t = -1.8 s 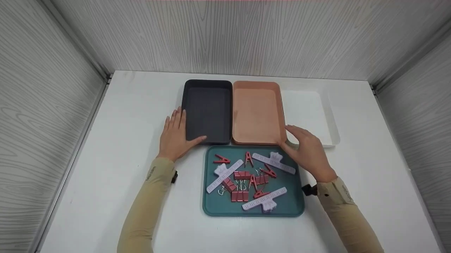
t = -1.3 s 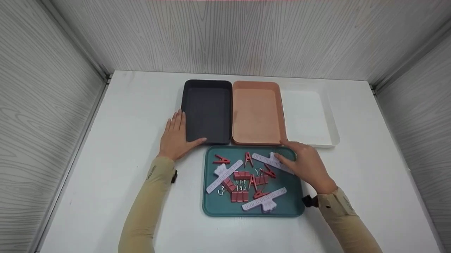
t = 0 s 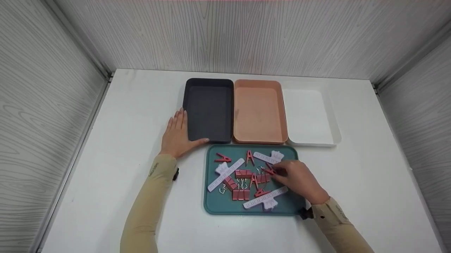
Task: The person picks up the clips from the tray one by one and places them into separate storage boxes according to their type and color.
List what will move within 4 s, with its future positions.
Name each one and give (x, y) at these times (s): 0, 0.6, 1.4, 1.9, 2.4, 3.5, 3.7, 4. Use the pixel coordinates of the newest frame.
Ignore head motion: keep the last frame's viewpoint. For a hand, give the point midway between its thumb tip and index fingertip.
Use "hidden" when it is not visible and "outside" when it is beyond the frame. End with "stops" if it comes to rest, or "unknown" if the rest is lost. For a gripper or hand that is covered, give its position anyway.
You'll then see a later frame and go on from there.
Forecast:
red clothespin: (271, 170) (270, 169) (270, 162) (265, 152) (256, 141) (234, 120) (226, 120) (217, 119)
right hand: (267, 169) (267, 168) (268, 160) (263, 150) (255, 139) (233, 119) (225, 118) (217, 117)

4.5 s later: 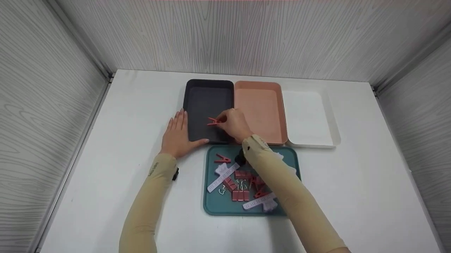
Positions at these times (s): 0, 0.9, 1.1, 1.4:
right hand: (213, 119) (219, 105) (223, 102) (227, 98)

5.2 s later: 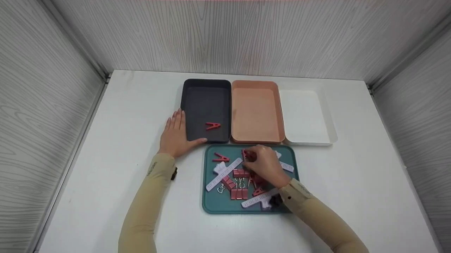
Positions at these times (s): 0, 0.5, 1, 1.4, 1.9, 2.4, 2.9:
red clothespin: (246, 155) (244, 156) (242, 156) (243, 154) (245, 149) (247, 141) (243, 135)
right hand: (240, 153) (242, 155) (241, 154) (242, 153) (243, 147) (247, 140) (242, 133)

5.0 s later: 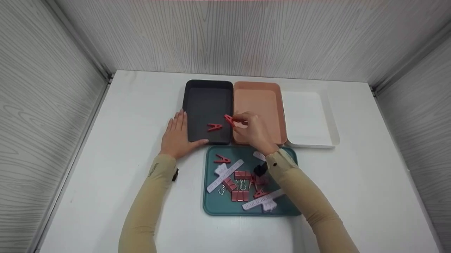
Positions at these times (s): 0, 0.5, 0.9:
red clothespin: (230, 120) (223, 117) (219, 114)
right hand: (229, 119) (224, 116) (219, 113)

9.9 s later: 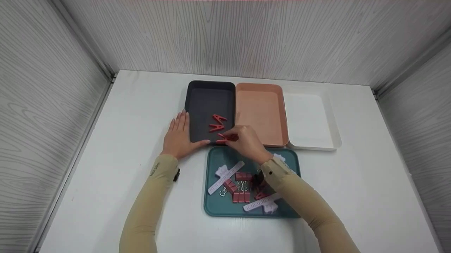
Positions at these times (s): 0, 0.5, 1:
red clothespin: (224, 138) (217, 132) (210, 120)
right hand: (221, 136) (215, 129) (208, 117)

